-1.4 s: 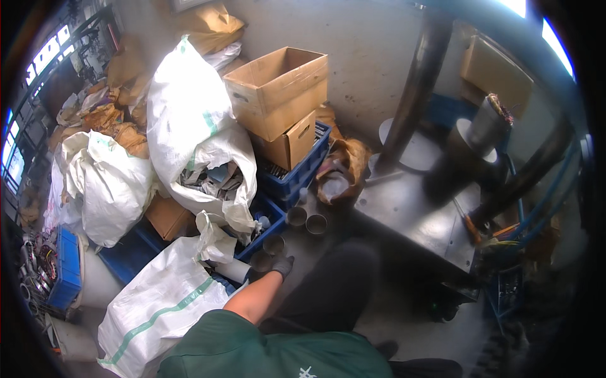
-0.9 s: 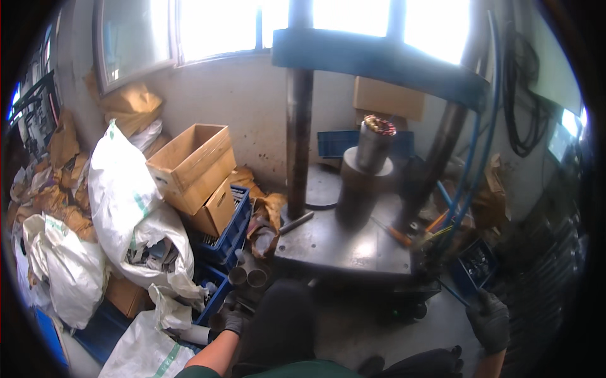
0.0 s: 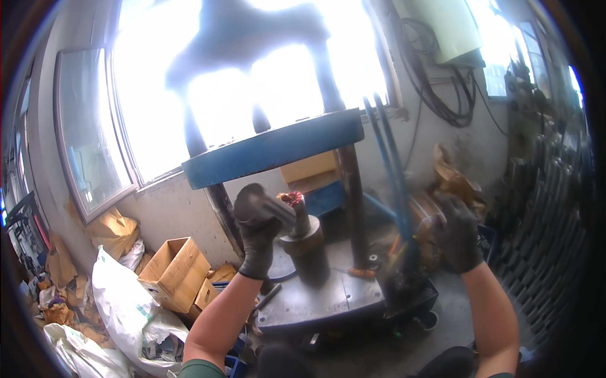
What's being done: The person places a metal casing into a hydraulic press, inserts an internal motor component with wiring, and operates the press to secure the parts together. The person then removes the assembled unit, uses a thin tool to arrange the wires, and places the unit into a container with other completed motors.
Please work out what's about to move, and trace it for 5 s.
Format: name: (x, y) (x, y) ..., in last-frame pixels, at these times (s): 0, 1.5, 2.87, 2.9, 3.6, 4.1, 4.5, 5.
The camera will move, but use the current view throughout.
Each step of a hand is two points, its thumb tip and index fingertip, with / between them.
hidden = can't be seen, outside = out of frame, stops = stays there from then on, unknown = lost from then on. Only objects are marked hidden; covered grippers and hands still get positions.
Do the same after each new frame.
shiny steel motor casing: (268, 207) (283, 177) (292, 181) (291, 182) (293, 187) stops
blue press lever with ball knob: (426, 248) (428, 283) (438, 317) (438, 317) (437, 315) (428, 281) (433, 293) (439, 318)
left hand: (281, 218)/(256, 198) (292, 180)/(275, 172) (311, 208)/(286, 198) (313, 207)/(287, 198) (311, 207)/(283, 198) (306, 208)/(283, 195) (310, 209)/(284, 195) (311, 209)/(285, 194)
right hand: (440, 215)/(442, 198) (436, 289)/(445, 276) (448, 345)/(456, 347) (448, 345)/(456, 347) (453, 348)/(457, 347) (451, 246)/(455, 247) (457, 289)/(460, 286) (450, 354)/(452, 353)

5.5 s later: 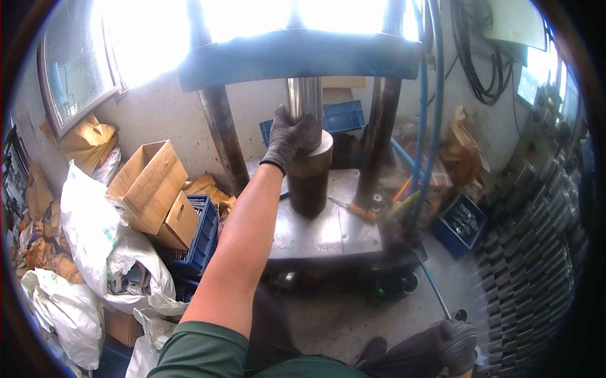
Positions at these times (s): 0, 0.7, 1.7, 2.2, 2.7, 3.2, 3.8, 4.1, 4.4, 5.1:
shiny steel motor casing: (305, 106) (307, 113) (305, 120) (308, 122) (308, 123) (305, 123) (312, 126) (306, 199) (318, 236) (307, 223)
blue press lever with ball knob: (436, 290) (437, 287) (436, 278) (438, 278) (441, 283) (446, 240) (454, 222) (456, 254) (455, 276) (455, 276)
left hand: (316, 117)/(298, 107) (318, 116)/(303, 105) (316, 120)/(295, 114) (320, 122)/(298, 115) (322, 123)/(299, 118) (318, 122)/(289, 109) (327, 136)/(301, 117) (323, 207)/(302, 179) (323, 235)/(320, 228) (298, 209)/(277, 201)
right hand: (436, 330)/(440, 332) (439, 331)/(441, 330) (444, 326)/(446, 316) (447, 326)/(448, 316) (448, 328)/(447, 319) (476, 200)/(480, 204) (483, 182)/(484, 177) (487, 234)/(486, 223) (393, 302)/(402, 276) (314, 247)/(323, 214)

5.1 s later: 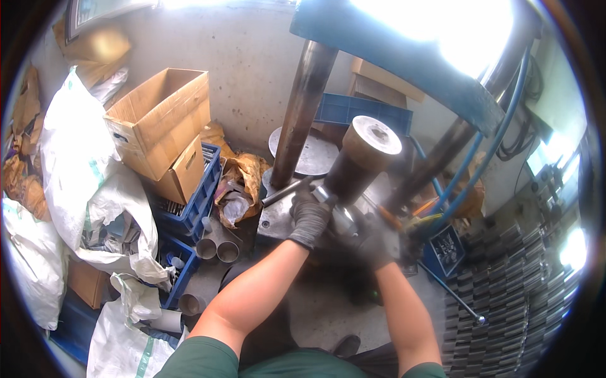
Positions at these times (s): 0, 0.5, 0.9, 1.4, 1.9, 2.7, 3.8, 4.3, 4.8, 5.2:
shiny steel motor casing: (334, 212) (322, 207) (324, 214) (342, 242) (371, 299) (388, 353) outside outside stops
motor stator with coloured wires: hidden hidden hidden hidden (376, 298) (391, 355) outside outside stops
short grey metal guide sleeve: (350, 232) (358, 245) (412, 170) (381, 120) stops
left hand: (329, 195)/(307, 179) (322, 193)/(309, 182) (313, 183)/(310, 187) (353, 210)/(351, 211) (385, 279)/(398, 260) (320, 298)/(326, 294) (302, 290)/(307, 285) (345, 306)/(353, 306) (360, 312)/(367, 308) (356, 306)/(364, 304)
right hand: (336, 239)/(352, 208) (355, 257)/(376, 228) (401, 191)/(407, 171) (380, 159)/(393, 149) (384, 300)/(379, 295) (399, 357)/(395, 360) outside outside unknown

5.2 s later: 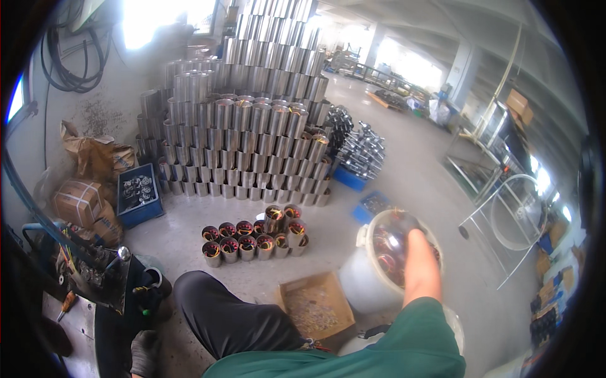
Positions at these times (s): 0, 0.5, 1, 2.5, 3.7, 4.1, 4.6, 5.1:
motor stator with coloured wires: hidden (396, 210) (384, 173) (119, 329) (123, 339) (121, 338) (121, 344) (125, 352)
left hand: (155, 341)/(153, 332) (155, 349)/(151, 343) (155, 344)/(149, 336) (128, 342)/(111, 336) (121, 342)/(116, 338) (121, 342)/(122, 335) (108, 343)/(114, 336) (89, 358)/(92, 352)
right hand: (391, 219)/(397, 215) (388, 214)/(397, 209) (381, 179)/(381, 178) (115, 323)/(113, 322) (116, 338)/(114, 324) (112, 341)/(109, 330) (134, 363)/(111, 333) (138, 366)/(112, 340)

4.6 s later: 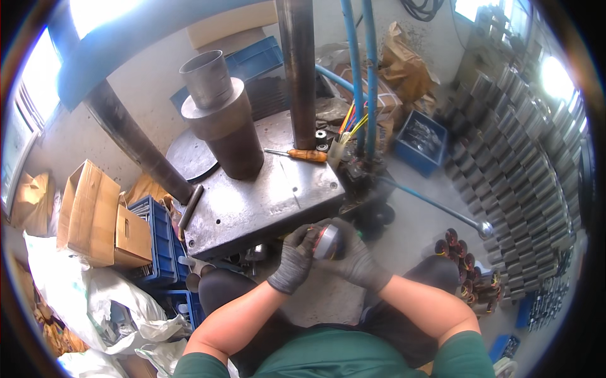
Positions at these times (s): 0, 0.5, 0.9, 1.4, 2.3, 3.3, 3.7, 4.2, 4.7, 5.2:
motor stator with coloured wires: (328, 242) (324, 251) (343, 231) (337, 252) (304, 275) (295, 273) (298, 279) (296, 281) (335, 278) (393, 274)
shallow cardboard box of scraps: hidden hidden hidden hidden (403, 358) (424, 334) (428, 330) (428, 330) (432, 339) (423, 308)
left hand: (318, 229)/(326, 228) (267, 210)/(277, 208) (325, 244)/(328, 218) (330, 245)/(330, 241) (304, 258)/(302, 261) (293, 261)/(293, 259) (296, 268)/(294, 268) (296, 269)/(297, 270) (328, 258)/(326, 258) (396, 258)/(391, 250)
right hand: (317, 266)/(328, 224) (323, 277)/(323, 230) (360, 235)/(336, 219) (354, 259)/(360, 225) (436, 356)/(448, 357) (446, 304)/(447, 301) (380, 327)/(385, 323) (381, 332)/(386, 326) (433, 364)/(436, 364) (437, 332)/(443, 329)

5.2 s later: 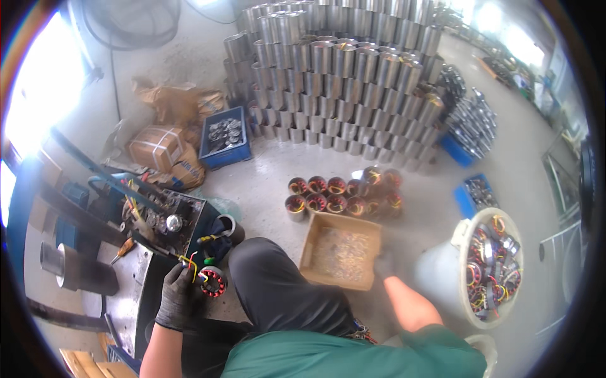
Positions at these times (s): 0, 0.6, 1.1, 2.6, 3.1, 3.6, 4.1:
motor stator with coloured wires: (212, 283) (279, 249) (305, 257) (316, 254) (312, 255) (322, 255) (323, 255)
dark metal scissors: hidden (406, 214) (321, 255) (367, 225) (347, 262) (335, 259) (335, 259)
left hand: (198, 272)/(195, 268) (280, 218)/(284, 224) (311, 239)/(316, 235) (311, 236)/(313, 238) (312, 237)/(313, 238) (327, 243)/(328, 245) (328, 246)/(330, 249)
right hand: (379, 254)/(381, 247) (405, 205)/(408, 191) (322, 233)/(330, 228) (333, 238)/(338, 234) (331, 263)/(334, 255) (327, 268)/(326, 259) (334, 266)/(330, 264)

